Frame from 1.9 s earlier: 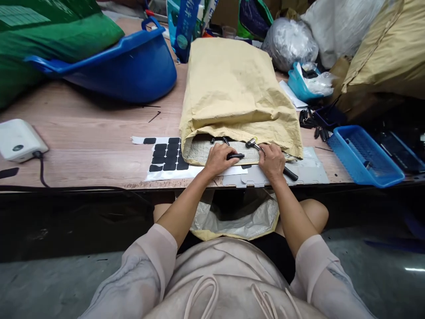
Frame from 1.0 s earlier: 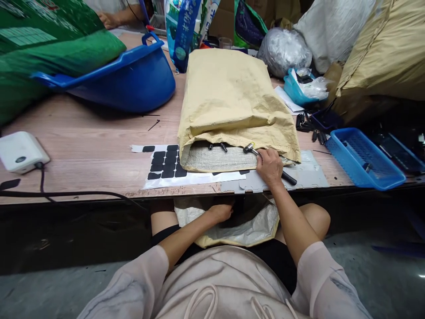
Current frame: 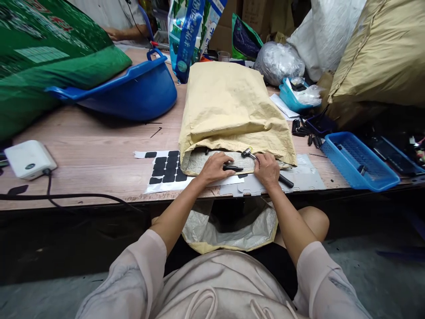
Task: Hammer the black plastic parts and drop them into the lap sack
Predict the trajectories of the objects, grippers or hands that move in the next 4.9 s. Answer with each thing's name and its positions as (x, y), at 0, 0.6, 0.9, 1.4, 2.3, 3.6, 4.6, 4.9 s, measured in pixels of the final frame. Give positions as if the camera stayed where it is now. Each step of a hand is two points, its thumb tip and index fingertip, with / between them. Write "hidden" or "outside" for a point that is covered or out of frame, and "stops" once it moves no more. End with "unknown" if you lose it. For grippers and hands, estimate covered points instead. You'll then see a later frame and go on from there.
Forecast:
small hammer with black handle: (265, 167) (266, 166) (258, 172) (246, 177) (268, 164) (266, 165) (256, 171) (251, 175)
black plastic part: (230, 167) (231, 167) (232, 166) (229, 165) (252, 210) hidden hidden hidden
black plastic part: hidden hidden hidden hidden (208, 151) (226, 164) (232, 164) (230, 164)
left hand: (234, 170)/(234, 163) (232, 169)/(231, 166) (233, 169)/(230, 167) (233, 169)/(228, 168) (247, 210)/(248, 206) (227, 165)/(227, 161) (232, 168)/(232, 164) (232, 168)/(232, 164)
right hand: (257, 160)/(255, 157) (259, 158)/(255, 154) (253, 168)/(247, 161) (244, 172)/(238, 166) (259, 158)/(257, 154) (258, 158)/(257, 155) (250, 167)/(244, 160) (246, 167)/(241, 161)

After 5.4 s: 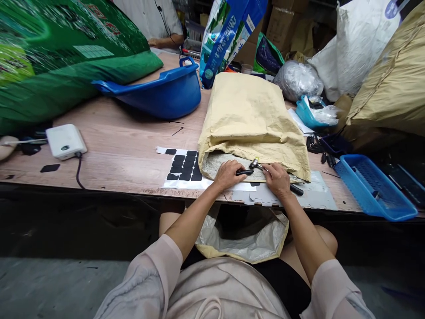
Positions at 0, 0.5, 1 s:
black plastic part: (243, 172) (256, 233) hidden
left hand: (244, 176)/(244, 173) (256, 237)/(258, 232) (238, 228)/(245, 222)

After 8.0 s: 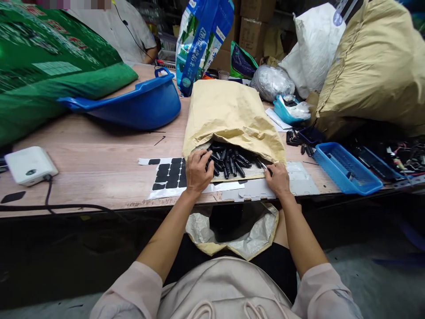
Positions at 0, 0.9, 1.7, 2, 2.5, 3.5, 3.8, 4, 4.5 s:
small hammer with black handle: (273, 175) (270, 171) (270, 170) (271, 172) (274, 174) (268, 199) (259, 205) (256, 205) (262, 199)
black plastic part: hidden hidden hidden hidden (219, 185) (235, 188) (234, 189) (232, 189) (236, 188)
left hand: (211, 161)/(213, 152) (222, 184)/(223, 185) (222, 183)/(225, 183) (229, 178)/(221, 172) (219, 187)/(219, 183) (235, 191)/(234, 186) stops
right hand: (266, 169)/(265, 167) (264, 168)/(264, 166) (265, 167)/(265, 165) (265, 168)/(265, 166) (266, 168)/(266, 167) (264, 200)/(262, 188) (254, 206)/(248, 189) (255, 206)/(247, 191) (259, 201)/(252, 185)

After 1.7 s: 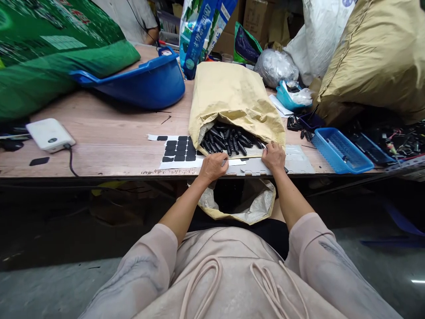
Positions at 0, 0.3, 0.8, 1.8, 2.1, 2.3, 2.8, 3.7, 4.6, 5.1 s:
small hammer with black handle: (270, 153) (271, 155) (273, 157) (267, 177) (258, 181) (255, 182) (261, 176) (276, 175) (275, 173) (263, 176)
black plastic part: hidden hidden (222, 163) (237, 166) (235, 167) (234, 167) (238, 166) hidden hidden hidden
left hand: (225, 161)/(227, 162) (231, 157)/(224, 152) (223, 165)/(222, 162) (236, 169)/(236, 165) (236, 169)/(235, 165) (236, 169)/(235, 165) (237, 169)/(236, 165) (235, 204)/(234, 202) (226, 164)/(228, 161) (235, 167)/(236, 164)
right hand: (265, 149)/(265, 148) (265, 150)/(265, 149) (266, 150)/(266, 150) (263, 175)/(262, 166) (254, 179)/(249, 165) (255, 179)/(248, 167) (259, 175)/(253, 162) (272, 171)/(268, 160) (271, 171)/(267, 160) (262, 173)/(258, 164)

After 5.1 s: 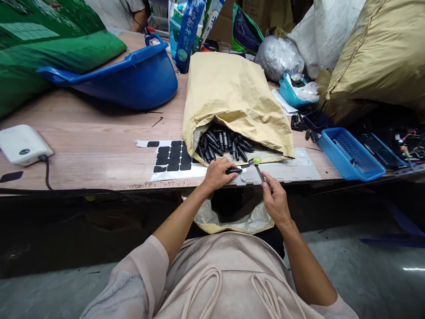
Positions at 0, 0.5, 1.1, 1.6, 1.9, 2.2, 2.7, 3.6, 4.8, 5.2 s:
small hammer with black handle: (265, 183) (256, 186) (278, 179) (280, 179) (280, 180) (279, 180) (279, 181) (264, 186) (276, 167) (276, 167)
left hand: (235, 173)/(236, 169) (237, 173)/(238, 169) (237, 173)/(238, 170) (241, 206)/(242, 203) (245, 171)/(242, 168) (238, 149)/(232, 147) (236, 173)/(237, 170) (241, 171)/(242, 168) (243, 180)/(244, 177) (236, 213)/(239, 209)
right hand: (265, 182)/(260, 171) (256, 187)/(249, 176) (275, 176)/(270, 166) (277, 178)/(273, 166) (277, 177)/(272, 166) (276, 177)/(272, 166) (276, 177)/(271, 166) (263, 188)/(257, 175) (271, 163)/(267, 156) (270, 163)/(267, 156)

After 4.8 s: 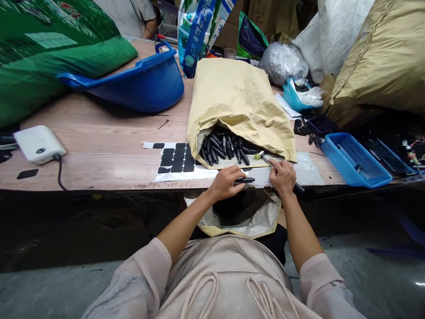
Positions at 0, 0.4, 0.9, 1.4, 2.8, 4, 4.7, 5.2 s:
small hammer with black handle: (278, 171) (277, 171) (278, 171) (278, 170) (266, 179) (282, 170) (279, 169) (279, 169)
left hand: (244, 183)/(246, 180) (237, 216)/(240, 213) (229, 166)/(227, 167) (219, 158)/(211, 159) (238, 174)/(239, 169) (242, 174)/(239, 170) (239, 216)/(240, 212) (209, 157)/(204, 163)
right hand: (273, 167)/(269, 160) (272, 166)/(269, 159) (271, 167)/(268, 159) (272, 166)/(269, 160) (266, 175)/(260, 164) (276, 165)/(271, 160) stops

